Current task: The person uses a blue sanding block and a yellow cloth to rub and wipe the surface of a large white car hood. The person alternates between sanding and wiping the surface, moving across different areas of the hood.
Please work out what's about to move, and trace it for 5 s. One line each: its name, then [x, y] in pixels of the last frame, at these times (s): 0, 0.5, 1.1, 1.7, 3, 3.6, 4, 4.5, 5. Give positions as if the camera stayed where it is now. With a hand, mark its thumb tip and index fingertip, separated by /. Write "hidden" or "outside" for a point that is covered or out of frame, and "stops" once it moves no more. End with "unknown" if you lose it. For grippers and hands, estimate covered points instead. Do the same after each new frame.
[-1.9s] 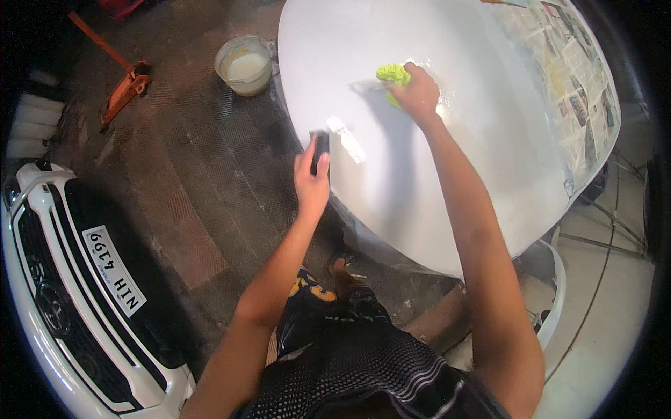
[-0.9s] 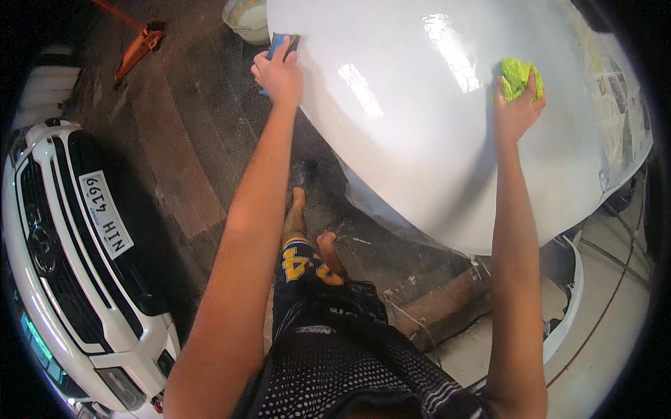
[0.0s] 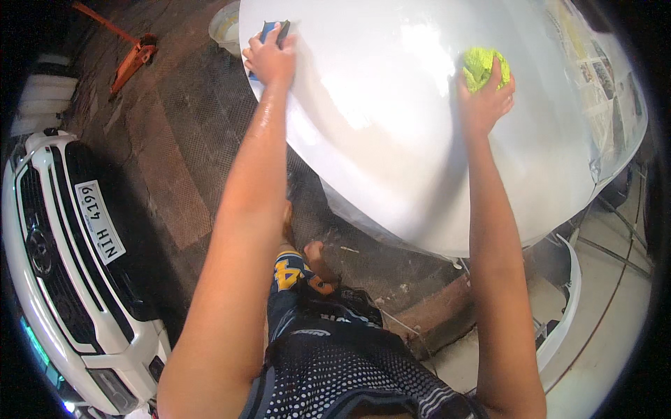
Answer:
blue sanding block: [269, 42] [283, 98] [333, 181] [261, 103] [382, 14] [412, 52] [406, 86] [362, 36] [300, 11]
yellow cloth: [483, 68] [490, 69] [495, 75] [488, 72] [483, 83] [478, 92] [483, 97] [488, 99] [494, 92]
left hand: [287, 38]/[282, 29] [301, 98]/[291, 90] [339, 174]/[341, 161] [277, 118]/[271, 104] [394, 14]/[381, 3] [415, 62]/[428, 60] [422, 99]/[424, 90] [379, 47]/[371, 34] [318, 11]/[310, 9]
right hand: [459, 72]/[495, 58] [465, 72]/[501, 59] [472, 76]/[507, 64] [465, 75]/[499, 60] [460, 92]/[495, 74] [459, 102]/[488, 85] [466, 109]/[493, 93] [475, 112]/[502, 95] [483, 104]/[508, 87]

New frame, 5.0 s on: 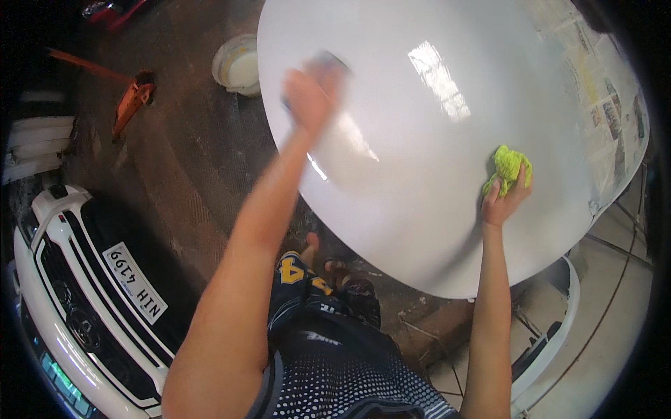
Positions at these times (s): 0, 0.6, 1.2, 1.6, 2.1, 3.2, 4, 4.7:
blue sanding block: [319, 78] [289, 110] [360, 241] [364, 213] [346, 170] [356, 20] outside [305, 111]
yellow cloth: [510, 168] [508, 161] [516, 162] [513, 158] [403, 90] [453, 84] [452, 77] [467, 82]
left hand: [339, 79]/[329, 74] [308, 112]/[297, 106] [369, 229]/[372, 222] [376, 216]/[380, 204] [368, 183]/[374, 176] [371, 26]/[370, 22] outside [322, 121]/[327, 111]
right hand: [499, 178]/[523, 164] [499, 167]/[524, 154] [503, 166]/[530, 156] [500, 162]/[522, 150] [390, 100]/[407, 81] [438, 90]/[463, 73] [435, 83]/[460, 66] [450, 86]/[474, 71]

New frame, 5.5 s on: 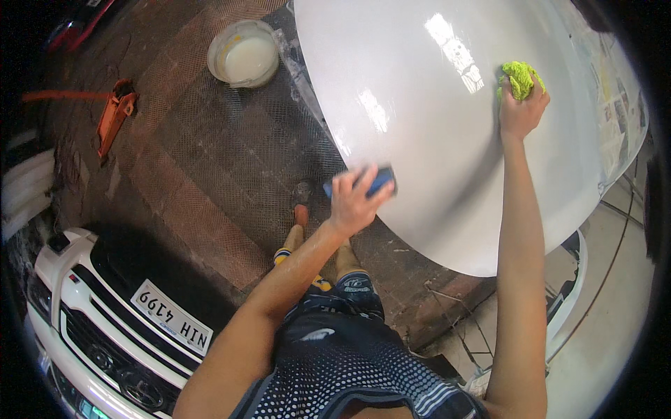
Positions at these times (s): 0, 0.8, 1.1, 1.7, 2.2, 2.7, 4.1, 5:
blue sanding block: [364, 183] [357, 149] [310, 92] [425, 131] [476, 190] [467, 171] [491, 181] [499, 165]
yellow cloth: [519, 80] [556, 151] [556, 153] [550, 152] [547, 154] [550, 152] [566, 178] [563, 181]
left hand: [385, 195]/[393, 184] [372, 151]/[363, 137] [346, 91]/[328, 91] [439, 130]/[413, 121] [487, 206]/[492, 189] [473, 181]/[487, 175] [501, 186]/[509, 179] [513, 113]/[498, 97]
right hand: [504, 79]/[528, 73] [545, 144]/[567, 149] [543, 148]/[566, 152] [535, 148]/[562, 151] [531, 151]/[558, 152] [530, 148]/[562, 150] [555, 174]/[575, 179] [549, 178]/[571, 181]

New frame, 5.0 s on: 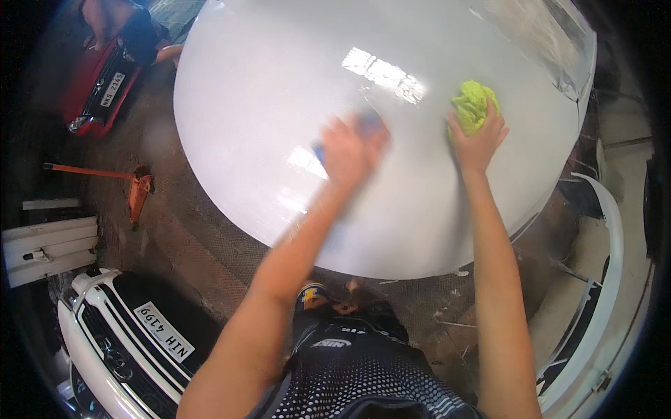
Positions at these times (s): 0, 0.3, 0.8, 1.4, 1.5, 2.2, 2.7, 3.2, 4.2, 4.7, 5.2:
blue sanding block: [351, 134] [226, 87] [220, 103] [354, 116] [407, 179] [267, 53] [313, 30] [276, 43] [273, 104] [270, 121] [308, 160]
left hand: [312, 78]/[297, 77] [243, 60]/[239, 63] [234, 78]/[229, 83] [381, 110]/[358, 97] [427, 190]/[423, 167] [303, 30]/[292, 35] [363, 15]/[347, 14] [307, 15]/[293, 21] [300, 81]/[287, 88] [288, 101]/[272, 104] [322, 149]/[304, 148]
right hand: [448, 114]/[488, 97] [446, 109]/[485, 92] [453, 108]/[489, 93] [448, 110]/[485, 93] [450, 111]/[486, 95] [442, 106]/[477, 90] [466, 110]/[483, 96] [469, 113]/[487, 99] [477, 109]/[497, 98] stops

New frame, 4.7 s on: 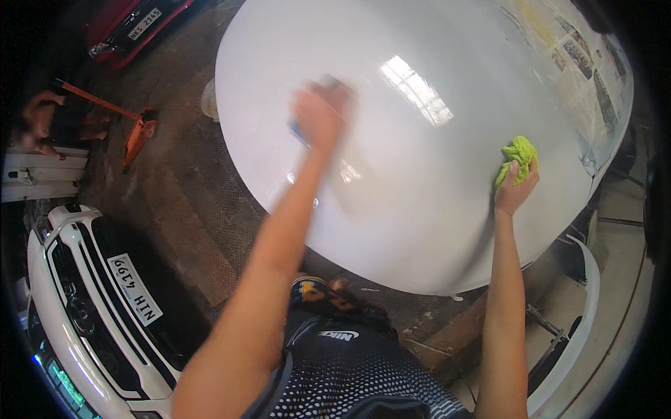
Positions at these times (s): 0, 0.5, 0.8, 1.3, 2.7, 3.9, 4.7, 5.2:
blue sanding block: [319, 107] [346, 158] [235, 133] [243, 154] [337, 22] outside [346, 12] [289, 1]
yellow cloth: [519, 157] [521, 157] [522, 153] [524, 151] [518, 170] [513, 166] [520, 175] [515, 168]
left hand: [346, 94]/[326, 91] [364, 151]/[345, 144] [261, 111]/[255, 123] [267, 140]/[257, 145] [372, 12]/[365, 9] outside [380, 13]/[378, 11] outside
right hand: [514, 162]/[532, 158] [516, 159]/[536, 156] [517, 154]/[537, 152] [520, 155]/[541, 154] [508, 169]/[530, 177] [503, 164]/[527, 169] [510, 171]/[532, 177] [505, 166]/[528, 173]

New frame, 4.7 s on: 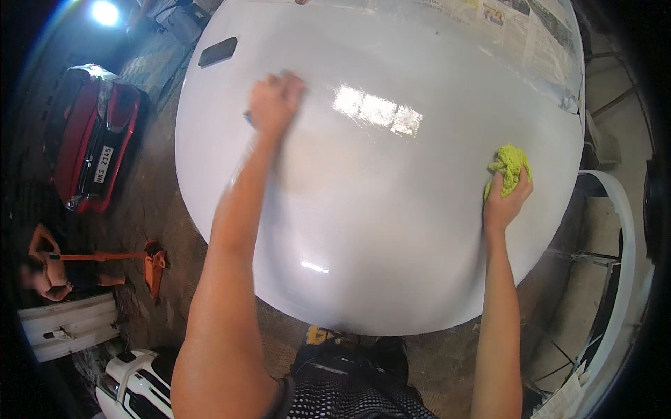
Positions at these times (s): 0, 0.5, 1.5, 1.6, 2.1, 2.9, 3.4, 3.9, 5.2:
blue sanding block: [269, 103] [212, 120] [239, 170] [333, 211] [345, 243] [296, 165] [245, 199] [275, 310] [196, 155]
yellow cloth: [510, 168] [502, 164] [504, 161] [507, 164] [513, 163] [506, 160] [506, 164] [504, 180] [504, 180]
left hand: [301, 84]/[297, 82] [238, 91]/[235, 93] [251, 143]/[242, 147] [355, 204]/[336, 194] [362, 233]/[349, 216] [317, 144]/[306, 143] [256, 182]/[246, 177] [278, 308]/[265, 301] [199, 162]/[194, 164]
right hand: [498, 170]/[522, 162] [493, 168]/[516, 160] [500, 163]/[523, 157] [503, 166]/[526, 161] [507, 164]/[530, 159] [499, 164]/[522, 158] [495, 166]/[519, 159] [437, 213]/[443, 201] [402, 317]/[398, 313]

